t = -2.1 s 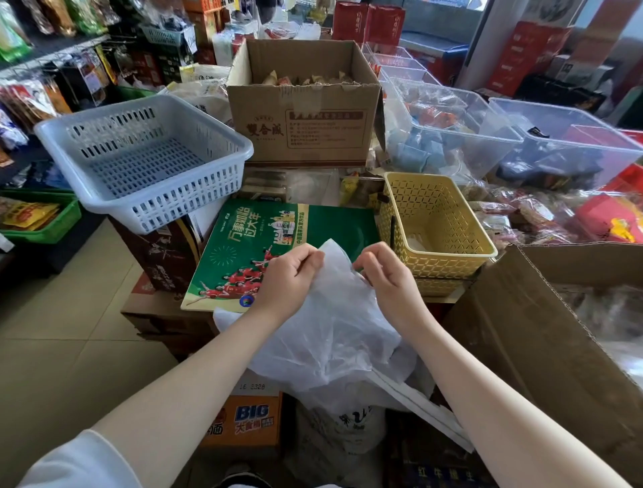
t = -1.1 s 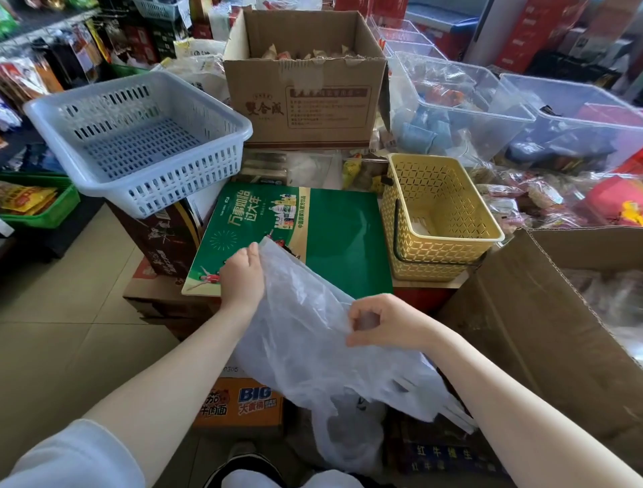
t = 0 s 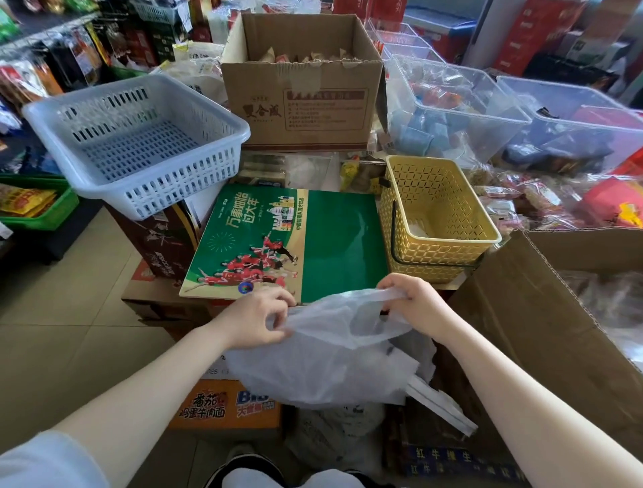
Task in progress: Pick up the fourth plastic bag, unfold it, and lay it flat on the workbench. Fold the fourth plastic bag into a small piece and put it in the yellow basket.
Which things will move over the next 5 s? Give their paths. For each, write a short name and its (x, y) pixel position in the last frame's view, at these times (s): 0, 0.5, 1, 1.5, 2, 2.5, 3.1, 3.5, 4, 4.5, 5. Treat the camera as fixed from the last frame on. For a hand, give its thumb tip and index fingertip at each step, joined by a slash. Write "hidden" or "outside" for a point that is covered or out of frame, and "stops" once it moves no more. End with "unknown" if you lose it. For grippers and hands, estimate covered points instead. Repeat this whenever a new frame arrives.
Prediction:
translucent white plastic bag: (321, 352) (324, 352) (325, 362) (300, 356) (256, 302) (270, 294) (236, 294) (281, 250) (286, 261) (284, 247) (276, 242)
left hand: (296, 331)/(278, 327) (326, 309)/(313, 308) (333, 353)/(321, 323) (277, 317)/(284, 326) (255, 281)/(234, 287) (238, 263)/(233, 268) (213, 235)/(195, 234) (233, 194)/(234, 202) (245, 220)/(239, 229) (242, 229)/(234, 220) (221, 268)/(223, 273)
right hand: (388, 302)/(376, 295) (397, 281)/(372, 263) (397, 273)/(389, 273) (381, 261)/(388, 256) (294, 284)/(308, 277) (298, 282)/(304, 268) (286, 266)/(293, 266) (329, 211)/(330, 195) (241, 312)/(256, 280) (251, 278)/(255, 271) (291, 279)/(288, 277)

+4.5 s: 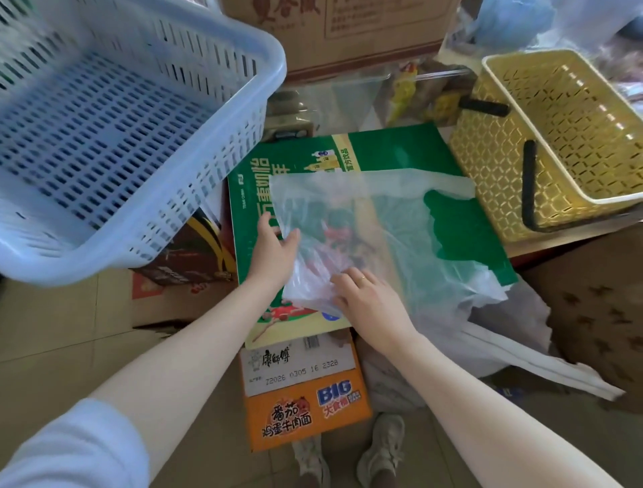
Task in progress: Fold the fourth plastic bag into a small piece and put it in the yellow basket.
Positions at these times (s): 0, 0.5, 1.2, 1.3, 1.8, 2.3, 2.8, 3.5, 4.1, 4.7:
translucent white plastic bag: (367, 241) (357, 238) (327, 251) (323, 254) (341, 249) (336, 241) (343, 235) (344, 231) stops
left hand: (295, 226)/(273, 211) (294, 298)/(293, 300) (326, 317)/(333, 310) (316, 320)/(323, 314) (294, 300)/(305, 277) (266, 298)/(292, 268) (306, 299)/(298, 270) (321, 280)/(311, 261) (325, 261)/(315, 258) (307, 258)/(305, 258)
right hand: (337, 299)/(337, 285) (390, 286)/(388, 286) (416, 309)/(426, 265) (421, 305)/(428, 267) (473, 314)/(468, 292) (383, 307)/(370, 299) (413, 296)/(395, 259) (376, 289)/(374, 266) (335, 276)/(354, 273) (352, 246)/(361, 251)

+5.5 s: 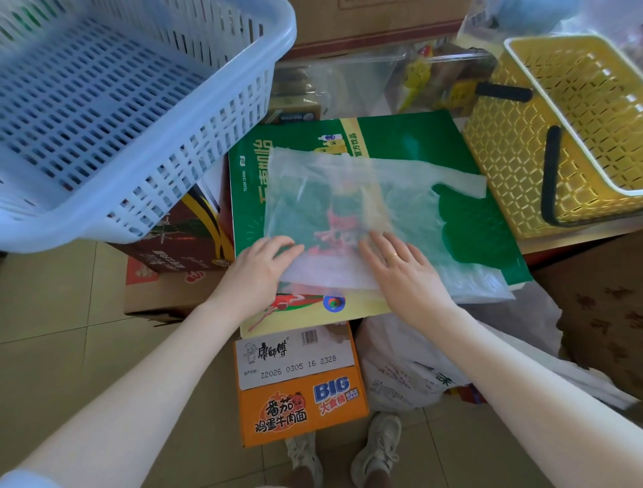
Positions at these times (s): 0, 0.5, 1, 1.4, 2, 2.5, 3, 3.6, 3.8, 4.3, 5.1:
translucent white plastic bag: (362, 221) (357, 231) (370, 233) (365, 235) (349, 245) (354, 236) (371, 235) (355, 272) (356, 270) (360, 258) (367, 262)
left hand: (261, 276)/(296, 243) (375, 270)/(367, 233) (383, 298)/(364, 239) (346, 256)/(331, 234) (343, 231)/(324, 179) (333, 233)/(315, 207) (311, 319)/(300, 266) (289, 291)/(290, 299) (295, 280)/(294, 259) (274, 234)/(266, 242) (367, 262)/(333, 210)
right hand: (393, 279)/(374, 253) (418, 298)/(394, 258) (403, 291)/(401, 248) (427, 263)/(436, 251) (353, 213)/(370, 176) (385, 222)/(394, 193) (405, 309)/(377, 275) (419, 279)/(432, 295) (412, 258)/(428, 274) (394, 221)/(405, 235) (395, 228)/(403, 234)

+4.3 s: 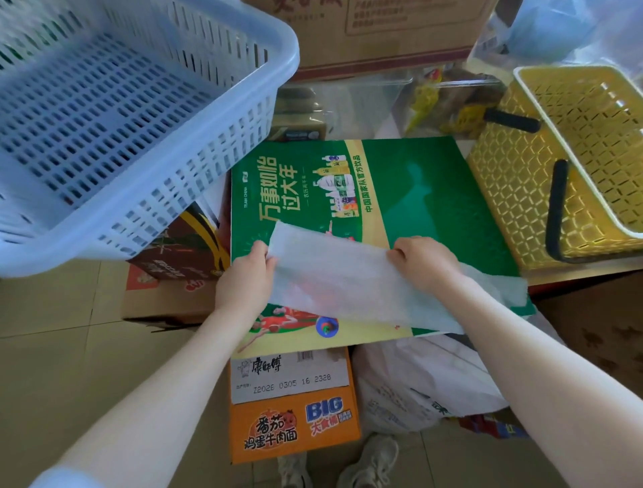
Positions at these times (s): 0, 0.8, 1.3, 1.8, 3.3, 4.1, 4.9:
translucent white plastic bag: (357, 282) (364, 286) (347, 278) (353, 282) (365, 278) (362, 277) (370, 305)
left hand: (271, 253)/(261, 261) (362, 287)/(331, 230) (416, 292)/(402, 246) (429, 332)/(416, 260) (342, 282)/(323, 233) (409, 346)/(388, 293) (354, 317)/(370, 309)
right hand: (393, 244)/(404, 259) (394, 252)/(403, 258) (433, 281)/(455, 289) (492, 296)/(496, 293) (381, 277)/(403, 239) (486, 300)/(487, 291) (455, 332)/(442, 279)

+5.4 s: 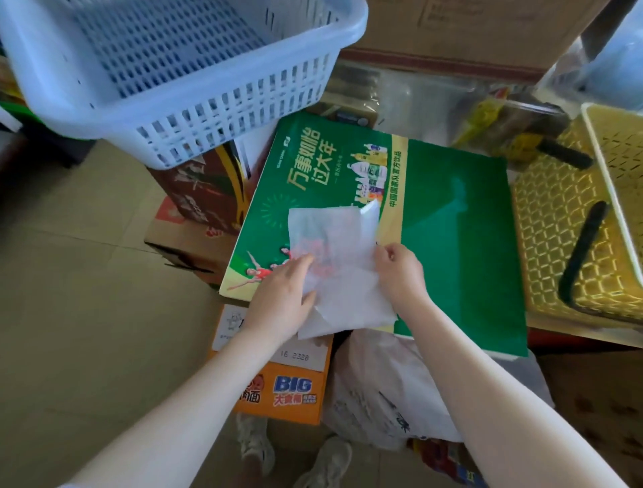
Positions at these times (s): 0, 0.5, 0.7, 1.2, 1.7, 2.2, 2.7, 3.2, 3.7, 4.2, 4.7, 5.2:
translucent white plastic bag: (339, 270) (337, 267) (340, 267) (334, 269) (333, 271) (334, 267) (334, 266) (336, 264) (331, 260) (329, 252) (327, 253) (320, 250)
left hand: (314, 285)/(313, 251) (311, 283)/(315, 273) (306, 283)/(314, 270) (353, 257)/(341, 211) (346, 259)/(362, 237) (343, 255)/(345, 228) (311, 340)/(316, 265) (298, 315)/(330, 278) (298, 261)/(280, 294) (309, 252)/(288, 214) (314, 275)/(314, 223) (308, 279)/(316, 223)
right hand: (377, 247)/(374, 261) (364, 271)/(362, 274) (375, 242)/(383, 260) (381, 255)/(381, 274) (371, 252)/(382, 273) (336, 292)/(360, 263) (335, 274)/(362, 243) (345, 232)/(353, 203) (371, 281)/(360, 269) (364, 244)/(371, 263) (385, 251)/(387, 249) (315, 255)/(332, 238)

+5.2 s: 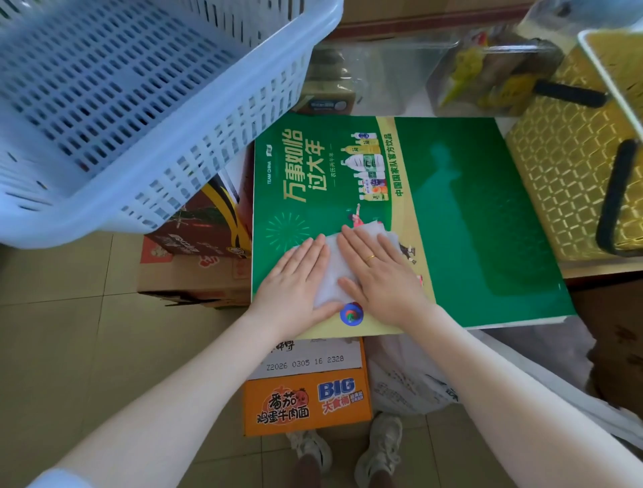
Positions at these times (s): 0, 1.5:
translucent white plastic bag: (342, 264) outside
left hand: (343, 302)/(328, 235) outside
right hand: (339, 270)/(346, 243) outside

